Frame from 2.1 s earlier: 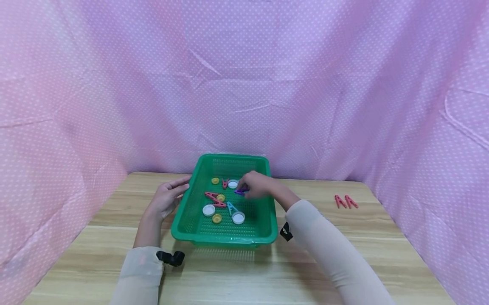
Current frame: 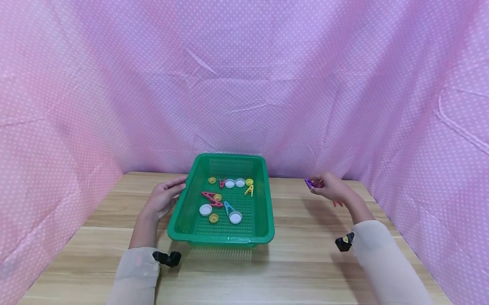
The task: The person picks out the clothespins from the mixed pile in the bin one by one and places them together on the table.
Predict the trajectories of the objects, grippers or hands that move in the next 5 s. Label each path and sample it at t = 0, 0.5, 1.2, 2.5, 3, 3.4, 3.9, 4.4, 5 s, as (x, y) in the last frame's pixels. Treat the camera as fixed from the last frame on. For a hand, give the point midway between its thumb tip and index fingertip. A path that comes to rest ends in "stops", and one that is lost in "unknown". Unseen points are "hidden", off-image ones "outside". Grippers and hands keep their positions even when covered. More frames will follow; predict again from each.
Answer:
purple clothespin: (309, 183) (321, 193) (322, 200) stops
right hand: (310, 187) (321, 196) (322, 205) (325, 187) (306, 179) (280, 176) (246, 185) (231, 200) (226, 213)

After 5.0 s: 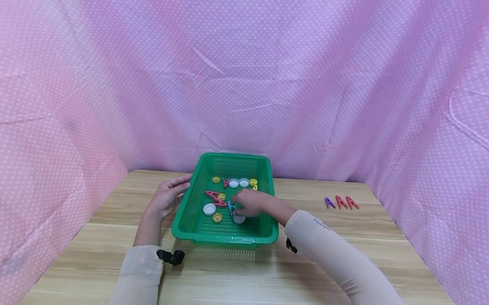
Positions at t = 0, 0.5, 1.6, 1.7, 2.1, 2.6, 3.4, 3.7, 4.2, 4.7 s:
light blue clothespin: (231, 208) (232, 208) (233, 205) (233, 205) (233, 206) (232, 206) (232, 205) (230, 202) (229, 197) (236, 188)
right hand: (229, 212) (227, 216) (233, 209) (232, 211) (230, 211) (231, 210) (231, 208) (229, 205) (228, 200) (236, 191)

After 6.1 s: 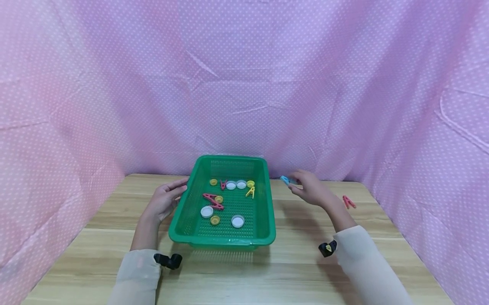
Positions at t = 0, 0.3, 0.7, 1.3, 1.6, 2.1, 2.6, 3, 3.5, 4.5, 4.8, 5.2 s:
light blue clothespin: (287, 180) (298, 182) (307, 188) (312, 197) (313, 199) (314, 202) stops
right hand: (286, 185) (298, 187) (307, 194) (312, 199) (312, 202) (314, 206) (315, 206) (316, 206) (321, 199) (279, 180) (258, 178) (241, 181)

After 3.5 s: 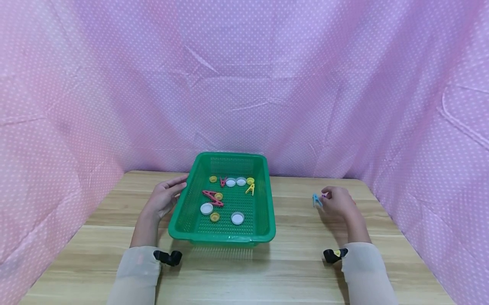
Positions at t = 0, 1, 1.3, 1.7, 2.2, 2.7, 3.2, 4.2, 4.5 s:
yellow clothespin: (251, 190) (251, 190) (251, 190) (251, 190) (251, 190) (251, 190) (249, 193) (240, 200) (240, 200)
right hand: (321, 196) (279, 178) (258, 175) (240, 178) (232, 175) (230, 178) (229, 185) (230, 196) (232, 198)

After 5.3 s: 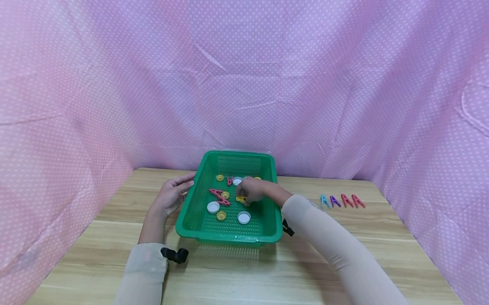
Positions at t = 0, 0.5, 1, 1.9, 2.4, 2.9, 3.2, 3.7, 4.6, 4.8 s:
yellow clothespin: (242, 200) (241, 197) (239, 194) (249, 183) (262, 175) (279, 172) (291, 174) (316, 178) (364, 204) (367, 209)
right hand: (238, 203) (239, 203) (238, 199) (246, 187) (261, 180) (278, 179) (289, 178) (315, 184) (364, 210) (367, 215)

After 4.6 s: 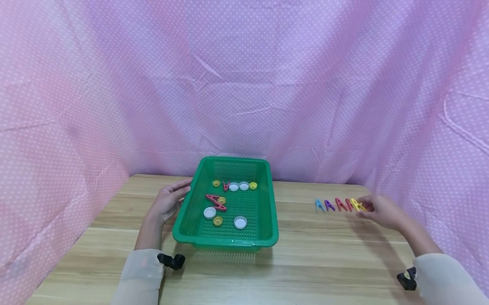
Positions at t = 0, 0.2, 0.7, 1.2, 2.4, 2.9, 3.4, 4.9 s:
yellow clothespin: (357, 205) (360, 210) (359, 217) (360, 218) stops
right hand: (357, 211) (359, 216) (360, 222) (359, 223) (361, 218) (342, 191) (310, 169) (228, 161)

